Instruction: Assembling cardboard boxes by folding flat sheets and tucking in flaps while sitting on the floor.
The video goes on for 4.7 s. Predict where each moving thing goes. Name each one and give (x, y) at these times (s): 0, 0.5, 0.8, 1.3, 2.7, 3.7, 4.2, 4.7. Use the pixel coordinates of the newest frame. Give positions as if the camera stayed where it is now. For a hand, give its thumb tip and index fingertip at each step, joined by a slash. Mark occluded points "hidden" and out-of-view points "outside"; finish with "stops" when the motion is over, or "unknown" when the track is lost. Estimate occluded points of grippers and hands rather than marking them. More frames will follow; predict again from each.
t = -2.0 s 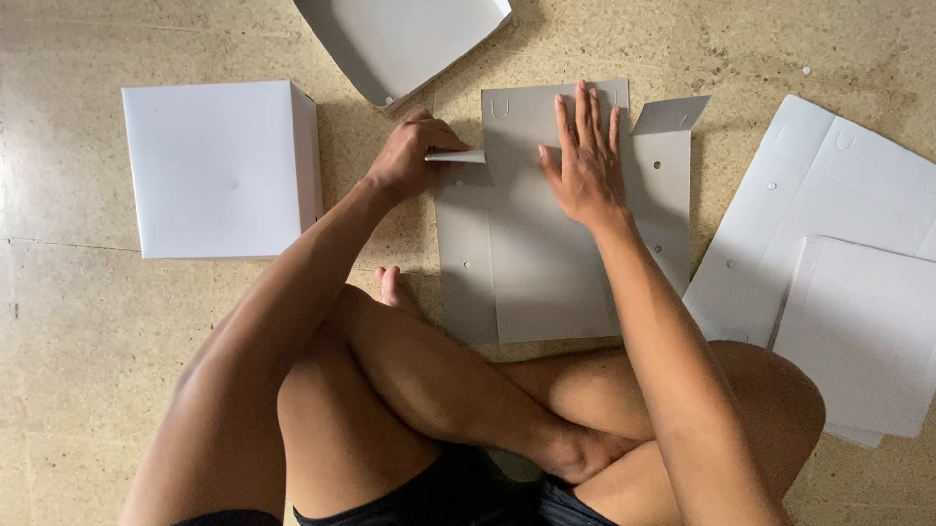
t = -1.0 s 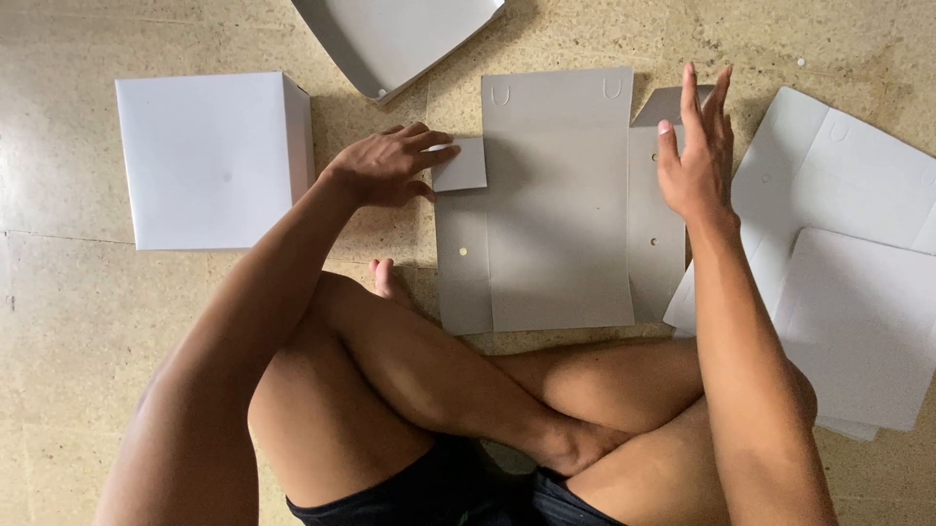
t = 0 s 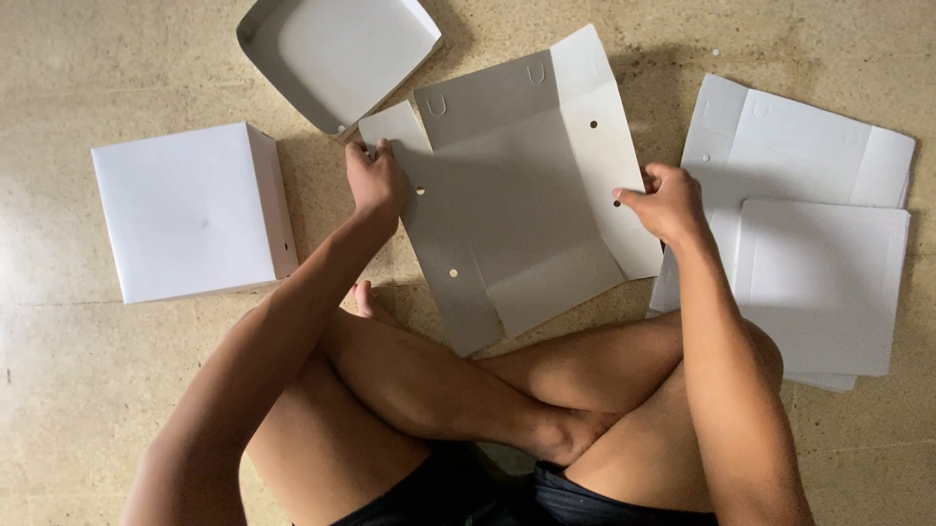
grey-white cardboard box blank with flaps: (515, 194) (512, 167) (562, 245) (559, 220) (497, 217) (499, 207) (490, 181) (475, 186)
left hand: (379, 144)/(375, 145) (352, 180)/(366, 184) (444, 272)/(451, 289) (467, 196)/(441, 134) (490, 130)/(499, 121) (541, 103)/(561, 49) (591, 248)/(580, 231) (528, 250)/(537, 250)
right hand: (620, 198)/(631, 190) (634, 59)/(632, 43) (650, 205)/(731, 168) (659, 195)/(693, 177) (561, 112)/(560, 77) (601, 143)/(603, 139) (567, 254)/(568, 261) (564, 248)/(564, 249)

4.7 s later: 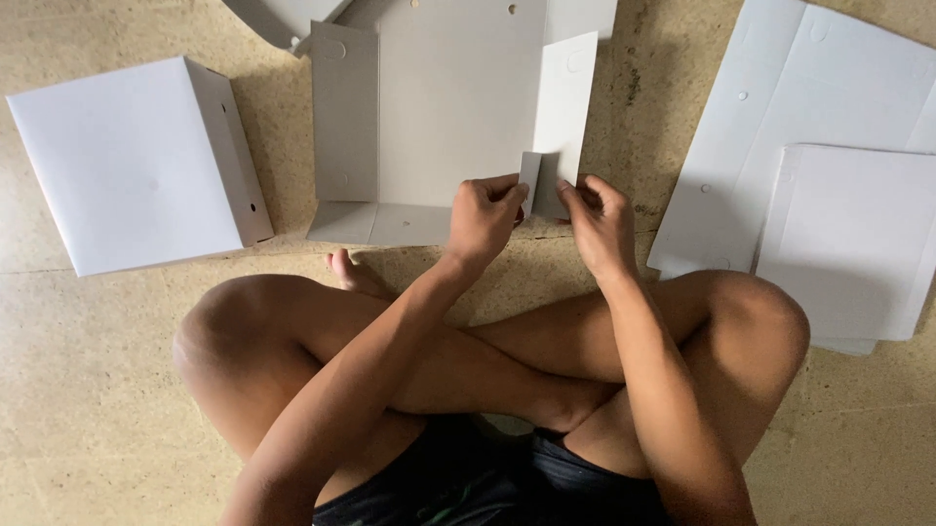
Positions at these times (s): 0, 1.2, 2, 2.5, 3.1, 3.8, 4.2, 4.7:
grey-white cardboard box blank with flaps: (453, 114) (457, 122) (450, 129) (455, 124) (449, 128) (478, 155) (467, 124) (473, 113)
left hand: (520, 191)/(531, 190) (550, 196)/(541, 191) (545, 192)/(544, 187) (534, 183)/(549, 169) (542, 188)/(555, 185) (558, 232)/(568, 224) (581, 224)/(579, 164) (509, 216)/(548, 194)
right hand: (562, 186)/(563, 186) (552, 202)/(563, 190) (563, 180)/(558, 193) (545, 203)/(541, 187) (557, 192)/(554, 172) (590, 216)/(592, 218) (584, 241)/(556, 245) (669, 157)/(651, 140)

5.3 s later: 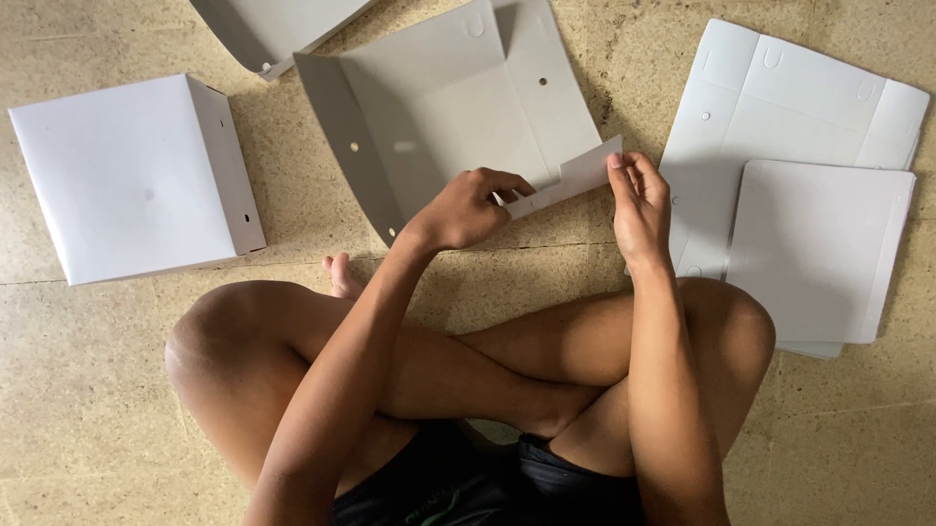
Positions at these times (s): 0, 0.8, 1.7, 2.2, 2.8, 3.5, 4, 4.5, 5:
grey-white cardboard box blank with flaps: (456, 129) (446, 122) (432, 192) (428, 195) (436, 182) (464, 184) (466, 180) (469, 220) (465, 212)
left hand: (496, 217)/(534, 199) (508, 208)/(514, 202) (550, 207)/(549, 183) (533, 179)/(524, 202) (568, 170)/(544, 202) (501, 85)/(536, 30) (482, 71)/(490, 78) (489, 179)/(539, 136) (572, 182)/(547, 192)
right hand: (612, 160)/(604, 162) (565, 197)/(548, 183) (561, 187)/(565, 186) (542, 216)/(545, 194) (555, 183)/(550, 190) (577, 180)/(569, 189) (597, 177)/(579, 178) (590, 185)/(582, 197) (584, 189)/(571, 184)

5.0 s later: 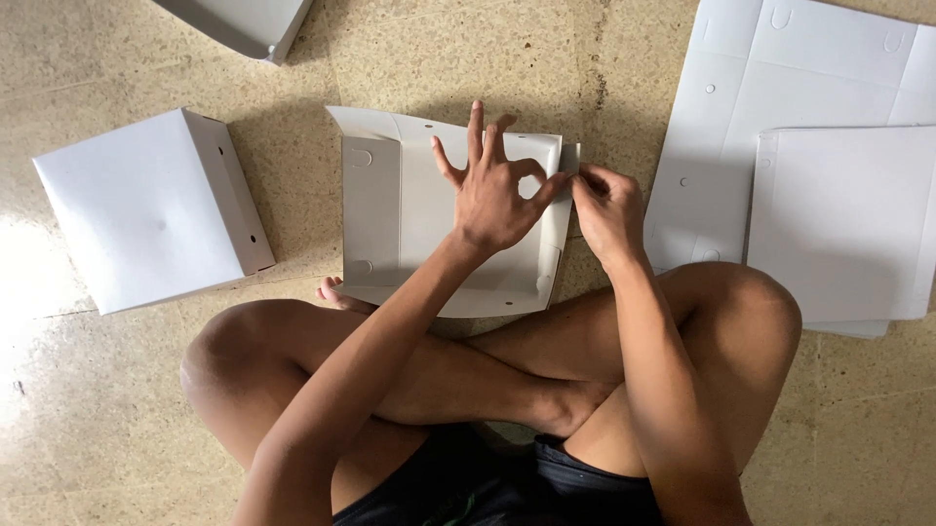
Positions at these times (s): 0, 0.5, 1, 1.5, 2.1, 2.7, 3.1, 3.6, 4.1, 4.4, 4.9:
grey-white cardboard box blank with flaps: (453, 216) (458, 208) (456, 208) (461, 204) (459, 205) (465, 204) (467, 202) stops
left hand: (559, 175)/(536, 188) (532, 177)/(532, 171) (550, 189)/(544, 169) (553, 186)/(554, 164) (562, 189)/(557, 170) (554, 181)/(560, 179) (547, 167)/(562, 165) (561, 163)/(562, 165) (558, 159)/(564, 158) (559, 161)/(561, 160) (574, 169)/(567, 152)
right hand: (574, 182)/(561, 177) (570, 169)/(569, 168) (565, 172)/(568, 188) (561, 162)/(561, 167) (569, 172)/(572, 178) (569, 175)/(577, 181) (567, 169)/(576, 178) (574, 163)/(577, 191) (579, 161)/(576, 192) (583, 160)/(571, 170) (590, 162)/(586, 151)

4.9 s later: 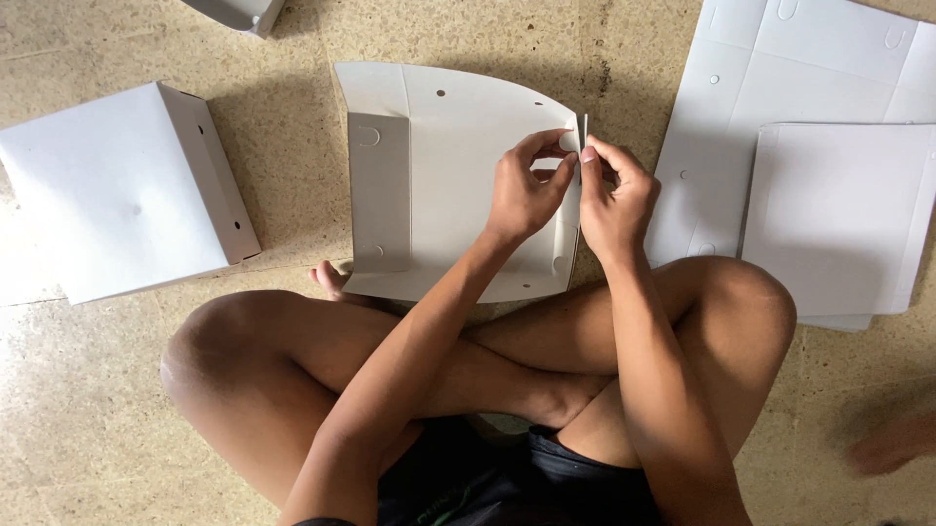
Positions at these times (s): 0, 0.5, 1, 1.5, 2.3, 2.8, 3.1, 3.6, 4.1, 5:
grey-white cardboard box blank with flaps: (461, 186) (462, 194) (472, 171) (454, 109) (451, 143) (449, 174) (463, 186) (467, 195) (465, 189) (462, 183)
left hand: (573, 159)/(566, 141) (567, 149)/(576, 139) (557, 159)/(560, 134) (533, 212)/(532, 204) (544, 237)/(554, 229) (518, 258)/(531, 227) (472, 130)/(501, 62) (483, 107)/(493, 74) (485, 87)/(497, 78) (486, 82)/(491, 79)
right hand: (591, 152)/(587, 141) (586, 161)/(587, 135) (613, 147)/(605, 165) (585, 185)/(581, 194) (572, 223)/(592, 243) (558, 154)/(571, 98) (573, 161)/(562, 112) (574, 142)/(577, 122) (576, 138)/(578, 130) (584, 106)/(579, 123)

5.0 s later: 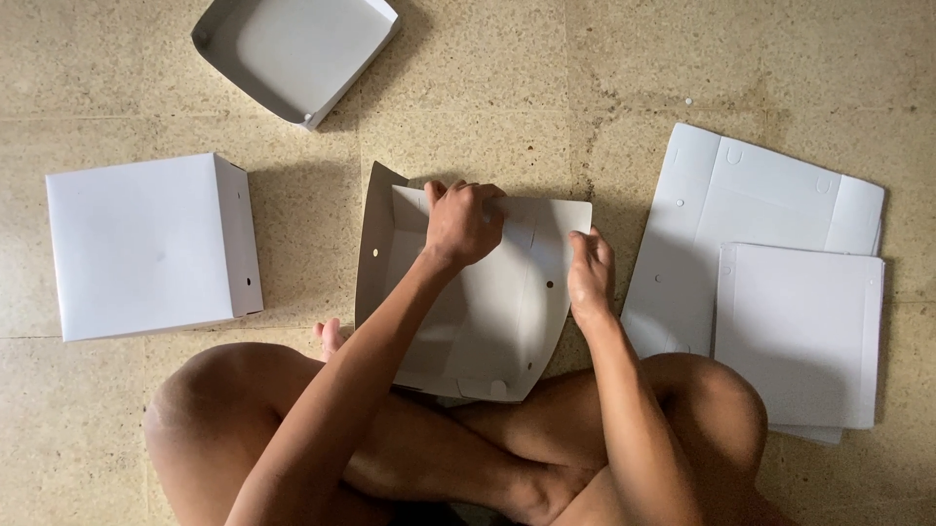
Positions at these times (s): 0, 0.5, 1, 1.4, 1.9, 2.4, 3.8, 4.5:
grey-white cardboard box blank with flaps: (468, 289) (464, 294) (459, 299) (470, 304) (457, 237) (433, 219) (424, 221) (433, 224)
left hand: (497, 210)/(500, 208) (499, 217)/(505, 207) (509, 232)/(520, 237) (519, 249)/(525, 250) (569, 255)/(554, 253) (510, 252)/(509, 277) (499, 246)/(505, 253) (505, 254)/(511, 256)
right hand: (576, 237)/(572, 250) (554, 246)/(544, 245) (535, 263)/(536, 258) (538, 265)/(548, 247) (563, 250)/(556, 258) (531, 253)/(527, 265) (517, 255)/(516, 253) (532, 244)/(536, 233)

